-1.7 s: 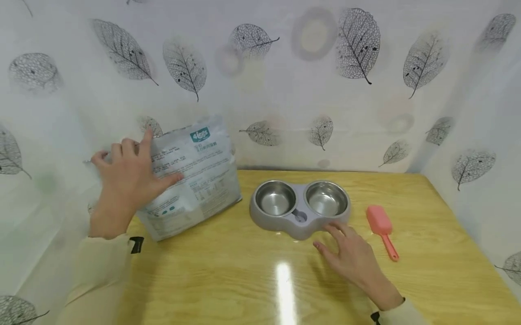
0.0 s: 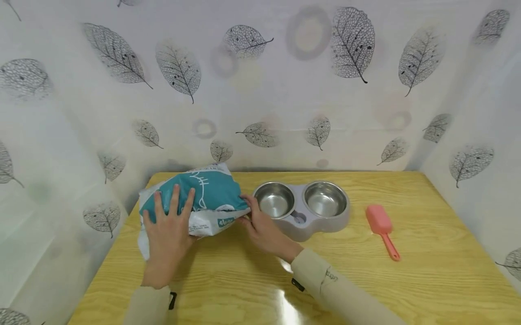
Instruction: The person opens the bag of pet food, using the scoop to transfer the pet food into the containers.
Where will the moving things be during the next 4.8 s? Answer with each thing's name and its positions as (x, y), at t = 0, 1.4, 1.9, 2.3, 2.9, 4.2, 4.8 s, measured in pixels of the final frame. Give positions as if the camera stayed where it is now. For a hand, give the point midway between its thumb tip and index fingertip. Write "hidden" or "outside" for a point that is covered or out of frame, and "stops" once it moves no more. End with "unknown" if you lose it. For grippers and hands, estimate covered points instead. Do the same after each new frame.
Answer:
teal and white pet food bag: (194, 204) (192, 215) (192, 214) stops
left hand: (197, 215) (213, 256) (214, 256) (216, 246) (216, 246) (210, 245) (211, 239)
right hand: (239, 207) (227, 246) (228, 244) (232, 230) (232, 237) (242, 244) (247, 236)

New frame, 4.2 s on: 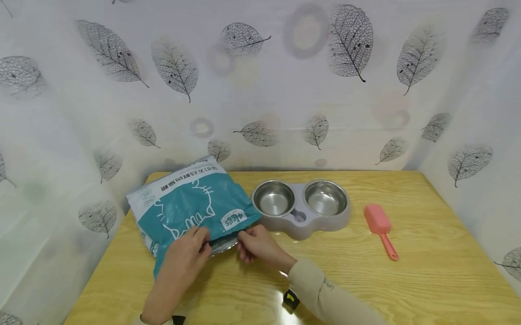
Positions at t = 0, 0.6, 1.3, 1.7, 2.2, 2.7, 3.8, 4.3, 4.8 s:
pink plastic scoop: (380, 227) (380, 227) (380, 227) (380, 227) (380, 227) (379, 227) (280, 216) (225, 227) (232, 230)
left hand: (207, 245) (207, 240) (194, 205) (187, 185) (187, 190) stops
right hand: (239, 245) (244, 236) (245, 233) (241, 233) (287, 233) (386, 246) (295, 228) (243, 227) (247, 233)

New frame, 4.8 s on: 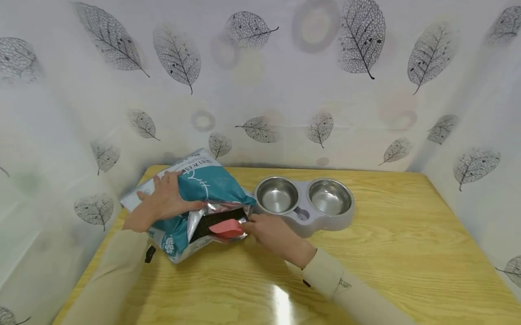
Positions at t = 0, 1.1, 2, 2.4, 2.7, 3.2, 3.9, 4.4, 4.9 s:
pink plastic scoop: (233, 227) (236, 226) (236, 228) (239, 215) (254, 206) (291, 194) (291, 191) (269, 226) (246, 235)
right hand: (248, 231) (246, 235) (247, 238) (250, 228) (265, 215) (297, 202) (301, 202) (283, 232) (257, 242)

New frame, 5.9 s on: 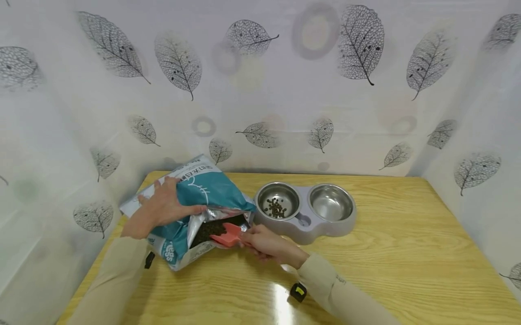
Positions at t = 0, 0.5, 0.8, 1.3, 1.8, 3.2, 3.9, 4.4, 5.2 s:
pink plastic scoop: (233, 237) (240, 237) (239, 237) (253, 215) (287, 197) (271, 218) (242, 231) (233, 236) (238, 235)
right hand: (240, 244) (247, 247) (249, 247) (264, 227) (294, 205) (279, 227) (249, 241) (238, 246) (248, 243)

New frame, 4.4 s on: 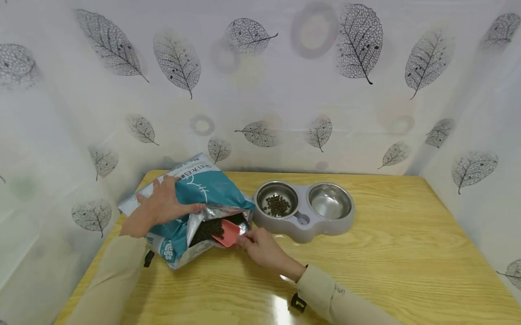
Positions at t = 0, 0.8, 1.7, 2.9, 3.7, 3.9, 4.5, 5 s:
pink plastic scoop: (232, 235) (237, 233) (279, 200) (284, 200) (276, 214) (270, 226) (247, 238) (237, 235)
right hand: (237, 244) (247, 242) (285, 210) (291, 210) (289, 222) (283, 233) (256, 241) (245, 238)

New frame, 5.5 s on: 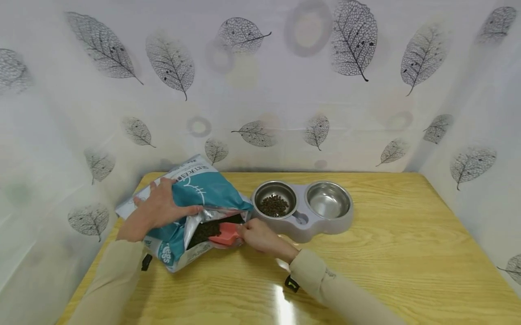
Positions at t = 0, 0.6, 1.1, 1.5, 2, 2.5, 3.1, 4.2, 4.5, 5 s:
pink plastic scoop: (231, 235) (234, 234) (240, 221) (250, 210) (276, 201) (293, 198) (292, 194) (249, 237) (243, 238) (230, 237)
right hand: (239, 235) (246, 236) (256, 228) (263, 219) (285, 210) (298, 204) (299, 204) (261, 242) (255, 245) (240, 242)

